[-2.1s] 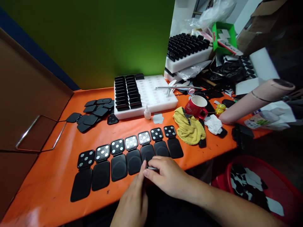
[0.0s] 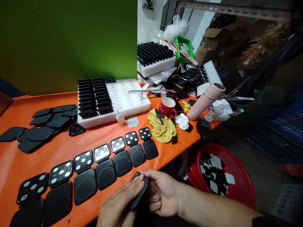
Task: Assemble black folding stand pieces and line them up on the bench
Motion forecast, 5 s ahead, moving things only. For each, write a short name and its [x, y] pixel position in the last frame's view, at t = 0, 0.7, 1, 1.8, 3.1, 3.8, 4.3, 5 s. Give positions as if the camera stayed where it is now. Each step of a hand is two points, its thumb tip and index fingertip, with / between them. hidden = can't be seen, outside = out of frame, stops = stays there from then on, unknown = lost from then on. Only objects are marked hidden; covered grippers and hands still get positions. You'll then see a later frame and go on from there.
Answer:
black folding stand: [139, 191] [152, 160] [159, 150] [162, 132] [153, 134] stops
black and green utility knife: hidden [178, 168] hidden hidden [172, 130] stops
yellow cloth: [162, 127] [162, 127] [161, 125] [149, 109] [151, 111] stops
small white glue bottle: [120, 118] [120, 118] [120, 118] [120, 118] [123, 120] [166, 120] stops
left hand: [136, 203]/[144, 187] [151, 162]/[148, 157] [154, 141]/[148, 134] [156, 127]/[153, 119] [167, 151]/[169, 140] [169, 164]/[167, 147] [168, 165]/[166, 148] unknown
right hand: [142, 174]/[145, 184] [175, 159]/[176, 166] [170, 138]/[166, 132] [151, 110]/[152, 101] [124, 114]/[121, 116] [164, 114]/[163, 117] stops

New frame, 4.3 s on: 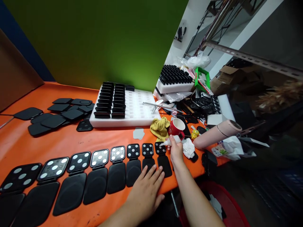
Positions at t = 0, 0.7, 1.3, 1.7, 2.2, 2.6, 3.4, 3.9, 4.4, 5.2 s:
small white glue bottle: [172, 141] [172, 140] [172, 140] [172, 140] [174, 140] [173, 143] [159, 143] [158, 139] [147, 142] [144, 139]
right hand: [172, 135]/[169, 138] [172, 135]/[169, 138] [172, 135]/[169, 138] [172, 135]/[169, 138] [173, 135]/[171, 138] [171, 138]/[170, 141] [157, 140]/[155, 143] [155, 135]/[154, 138] [144, 138]/[143, 141] [141, 134]/[139, 138]

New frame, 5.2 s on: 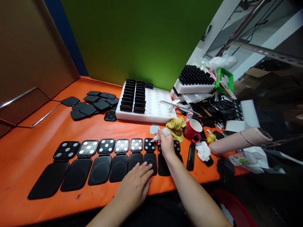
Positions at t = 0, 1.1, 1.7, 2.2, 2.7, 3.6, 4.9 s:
small white glue bottle: [162, 134] [147, 132] [133, 134] [124, 133] [115, 132] [97, 134] [76, 131]
left hand: [148, 179]/[155, 171] [146, 180]/[152, 170] [122, 181]/[129, 174] [112, 179]/[120, 168] [105, 176]/[112, 169] [87, 175]/[94, 167] [67, 178]/[73, 171]
right hand: [160, 129]/[157, 133] [144, 127]/[141, 132] [128, 130]/[129, 133] [118, 129]/[118, 134] [108, 129]/[110, 131] [88, 130]/[91, 135] [63, 129]/[69, 132]

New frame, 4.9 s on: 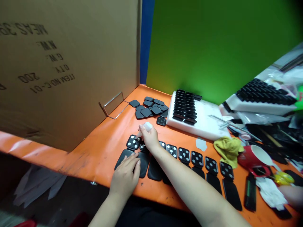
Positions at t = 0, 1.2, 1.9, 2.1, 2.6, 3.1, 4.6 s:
small white glue bottle: [145, 129] [194, 132] stops
black square pad with white backing: [201, 145] [203, 143] [222, 149] [235, 162] [227, 168] stops
left hand: [138, 164]/[140, 160] [162, 172]/[165, 165] [221, 202]/[227, 199] [247, 218]/[249, 208] [244, 221]/[244, 198] [244, 222]/[244, 198] unknown
right hand: [141, 125]/[141, 128] [206, 140]/[207, 139] [231, 148]/[231, 154] [246, 164]/[244, 170] [238, 169]/[236, 172] [237, 172]/[237, 173] [230, 169]/[234, 171]

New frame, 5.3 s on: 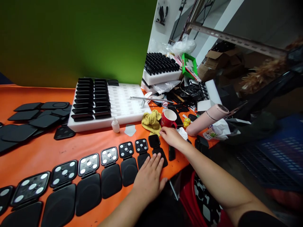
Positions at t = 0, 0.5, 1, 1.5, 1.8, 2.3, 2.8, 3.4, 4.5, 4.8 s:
black square pad with white backing: [130, 131] [130, 131] [130, 131] [129, 132] [141, 126] [141, 146] stops
left hand: [166, 179]/[165, 159] [167, 179]/[165, 159] [167, 179]/[165, 159] [156, 185]/[159, 170] [150, 183]/[152, 168] [150, 181]/[152, 167] stops
right hand: [160, 133]/[159, 134] [154, 145]/[152, 135] [150, 140]/[151, 134] [127, 134]/[130, 132] [142, 125]/[143, 128] [143, 144]/[148, 147] [143, 144]/[148, 146] [140, 144]/[147, 146] [136, 141]/[136, 133] [141, 151]/[142, 139]

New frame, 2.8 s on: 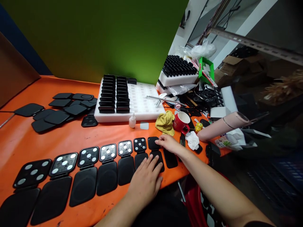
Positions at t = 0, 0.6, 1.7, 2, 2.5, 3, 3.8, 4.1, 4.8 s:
black square pad with white backing: [144, 125] [144, 125] [144, 125] [144, 125] [144, 125] [143, 122] [140, 144] stops
left hand: [162, 176]/[164, 163] [162, 177]/[164, 163] [162, 177]/[164, 163] [162, 175]/[164, 163] [162, 177]/[164, 163] [149, 176]/[154, 166] [143, 175]/[147, 161] stops
right hand: [156, 141]/[160, 144] [153, 141]/[159, 144] [150, 138]/[150, 130] [153, 148]/[154, 136] [151, 135]/[153, 134] [145, 124]/[146, 124] [140, 140]/[141, 142] [140, 139]/[141, 141] [167, 120]/[163, 113]

